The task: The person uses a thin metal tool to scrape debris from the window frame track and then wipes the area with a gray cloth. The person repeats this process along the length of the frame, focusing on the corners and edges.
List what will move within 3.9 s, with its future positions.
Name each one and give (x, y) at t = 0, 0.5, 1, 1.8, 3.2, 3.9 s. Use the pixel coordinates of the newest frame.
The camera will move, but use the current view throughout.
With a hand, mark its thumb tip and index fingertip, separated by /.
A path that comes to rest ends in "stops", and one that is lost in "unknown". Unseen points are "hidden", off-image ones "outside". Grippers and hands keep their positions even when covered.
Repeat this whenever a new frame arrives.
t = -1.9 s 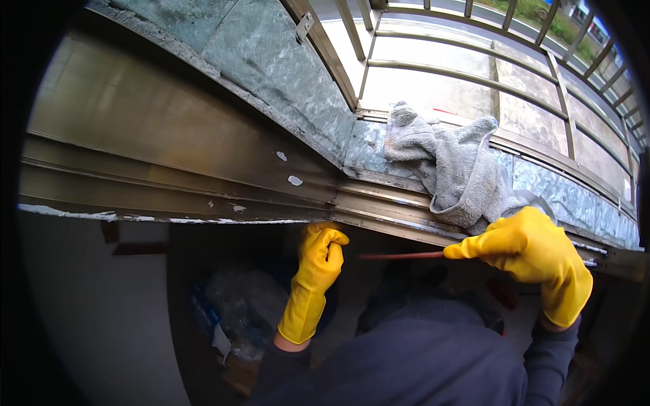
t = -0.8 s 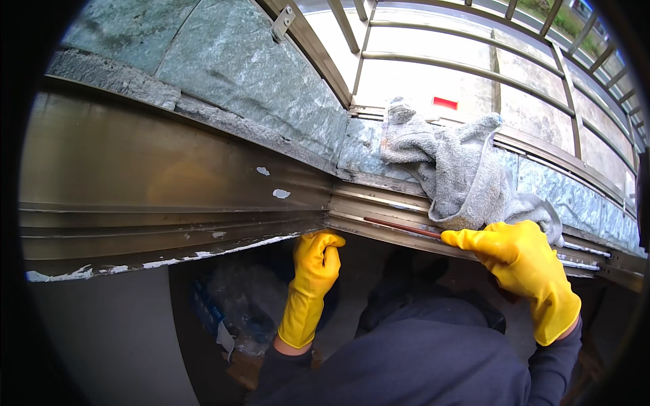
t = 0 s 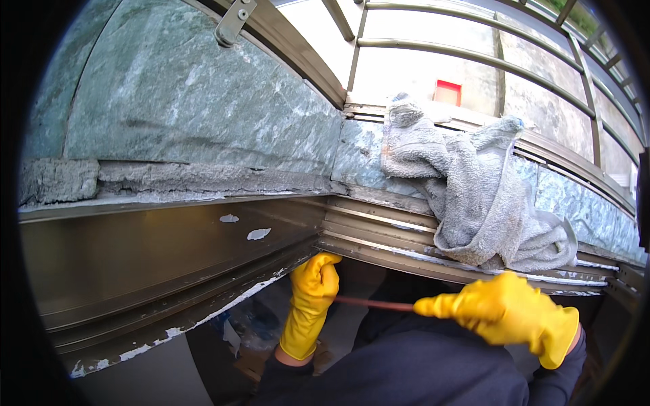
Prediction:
thin reddish-brown stick tool: (388, 306) (412, 264) (396, 259) (371, 256) (401, 263) (386, 258)
right hand: (471, 320)/(427, 305) (479, 292)/(453, 274) (461, 300)/(434, 269) (430, 298)/(405, 266) (459, 292)/(448, 270) (460, 281)/(434, 269)

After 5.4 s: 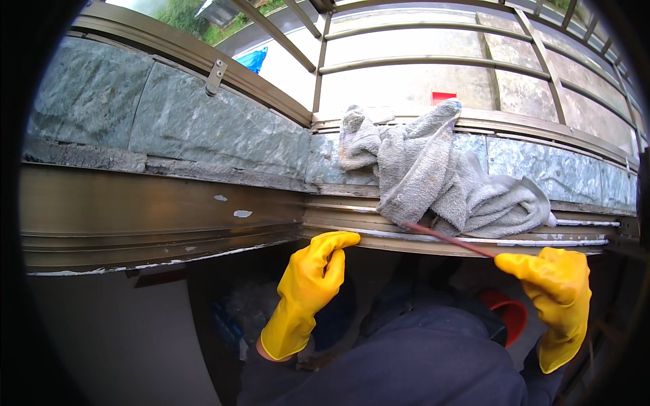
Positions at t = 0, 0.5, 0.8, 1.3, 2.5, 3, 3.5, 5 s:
thin reddish-brown stick tool: (465, 245) (417, 246) (425, 248) (426, 247) (439, 249) (425, 256) (415, 252) (424, 308)
left hand: (336, 249)/(352, 237) (357, 263)/(367, 237) (348, 257)/(357, 231) (350, 260)/(359, 236) (322, 261)/(329, 247) (346, 263)/(353, 242) (345, 263)/(356, 243) (334, 285)/(350, 271)
right hand: (520, 285)/(506, 259) (483, 275)/(451, 256) (487, 278)/(460, 259) (492, 272)/(462, 253) (509, 278)/(478, 257) (497, 277)/(461, 256) (475, 269)/(445, 253) (508, 310)/(467, 295)

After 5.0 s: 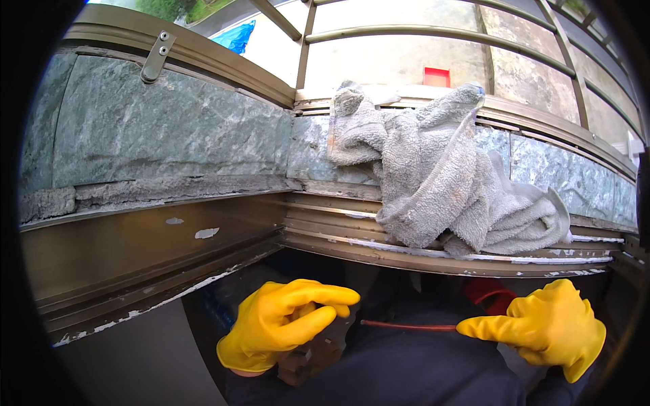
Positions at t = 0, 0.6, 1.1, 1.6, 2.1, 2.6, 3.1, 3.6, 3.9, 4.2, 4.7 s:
thin reddish-brown stick tool: (425, 328) (438, 268) (528, 201) (498, 155) hidden (505, 129) (530, 199) (515, 254) (469, 246) (415, 224) (610, 195)
gray cloth with striped end: (442, 178) (442, 178) (442, 178) (442, 178) (610, 229) (567, 213) (561, 221) (524, 212) (504, 198) (491, 184) (603, 224)
left hand: (323, 305)/(341, 288) (372, 290)/(383, 257) (359, 301)/(372, 280) (462, 235)/(484, 213) (116, 8)/outside (356, 176)/(340, 180) (335, 217)/(362, 203) (365, 224)/(355, 222) (367, 223)/(357, 217) (360, 214)/(348, 208) (424, 64)/outside
right hand: (514, 330)/(473, 316) (516, 293)/(487, 272) (554, 261)/(562, 219) (499, 217)/(523, 166) unknown

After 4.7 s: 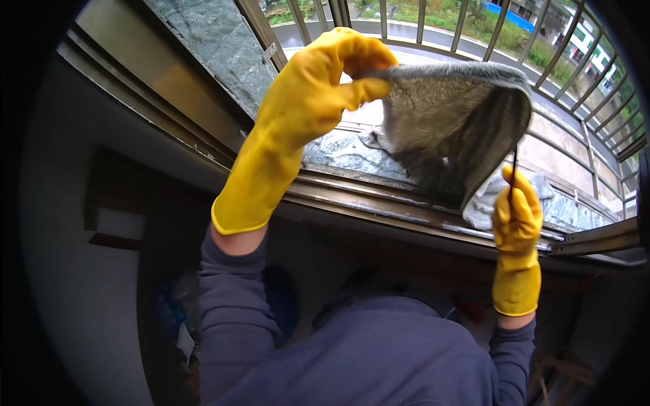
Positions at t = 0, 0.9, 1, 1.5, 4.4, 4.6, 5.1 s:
thin reddish-brown stick tool: (514, 173) (320, 188) (316, 186) (377, 202) (313, 200) (387, 224) (425, 228)
gray cloth with striped end: (457, 132) (419, 180) (417, 177) (410, 181) (376, 162) (392, 171) (436, 184)
left hand: (381, 83)/(390, 68) (331, 239)/(330, 205) (324, 235)/(322, 204) (321, 238)/(324, 220) (269, 218)/(279, 217) (267, 217)/(278, 212) (359, 220)/(377, 197)
right hand: (514, 191)/(501, 171) (361, 207)/(344, 190) (350, 204)/(338, 188) (417, 222)/(392, 204) (346, 211)/(342, 209) (429, 238)/(407, 227) (481, 246)/(457, 233)

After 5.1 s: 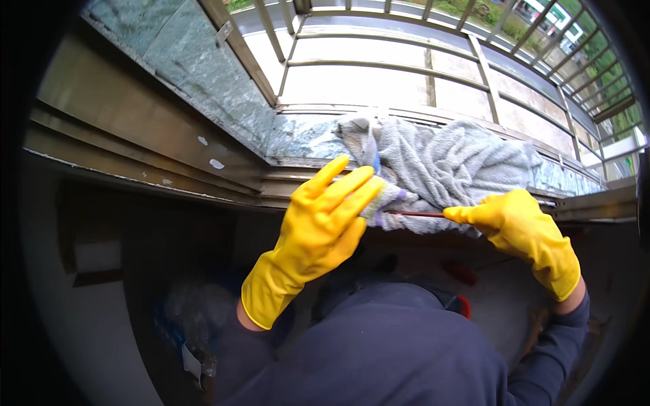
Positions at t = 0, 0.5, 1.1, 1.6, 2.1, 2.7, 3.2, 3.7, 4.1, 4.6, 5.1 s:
thin reddish-brown stick tool: (425, 214) (501, 197) (501, 218) (490, 225) (398, 227) (447, 116) (473, 191) (379, 208) (390, 212) (396, 226) (393, 217)
gray cloth with striped end: (442, 171) (477, 176) (441, 178) (432, 175) (414, 172) (430, 80) (421, 164) (416, 177) (384, 160) (381, 164) (370, 159)
left hand: (354, 219)/(373, 192) (395, 153)/(400, 144) (341, 224)/(348, 205) (331, 231)/(335, 202) (339, 228)/(348, 203) (372, 17)/outside (306, 139)/(325, 131) (312, 204)/(302, 180) (283, 118)/(276, 97) (304, 222)/(296, 205) (294, 208)/(294, 210)
right hand: (485, 226)/(460, 216) (536, 215)/(521, 203) (539, 234)/(525, 221) (533, 254)/(513, 222) (424, 244)/(419, 221) (457, 151)/(446, 131) (494, 215)/(481, 200) (438, 219)/(410, 203) (448, 224)/(418, 207) (447, 247)/(422, 225) (452, 234)/(426, 211)

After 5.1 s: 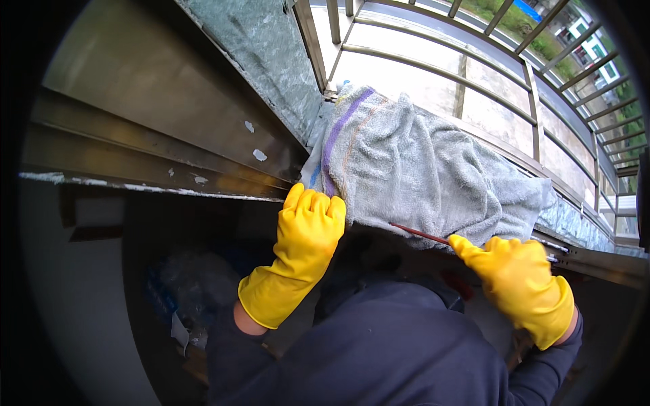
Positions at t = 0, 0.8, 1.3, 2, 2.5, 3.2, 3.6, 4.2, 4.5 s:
gray cloth with striped end: (421, 175) (434, 178) (426, 178) (461, 143) (492, 184) (426, 166) (429, 138) (490, 185) (446, 178)
left hand: (328, 207)/(329, 211) (346, 217)/(362, 199) (399, 283)/(417, 279) (456, 253)/(480, 228) (378, 276)/(394, 257) (352, 227)/(364, 220) (352, 226)/(366, 219) (343, 203)/(355, 194) (348, 213)/(358, 205)
right hand: (482, 266)/(464, 240) (372, 230)/(359, 216) (407, 228)/(399, 203) (495, 211)/(483, 213) (517, 247)/(511, 239) (381, 214)/(376, 203) (456, 170)/(444, 152) (501, 234)/(487, 222) (411, 222)/(397, 193)

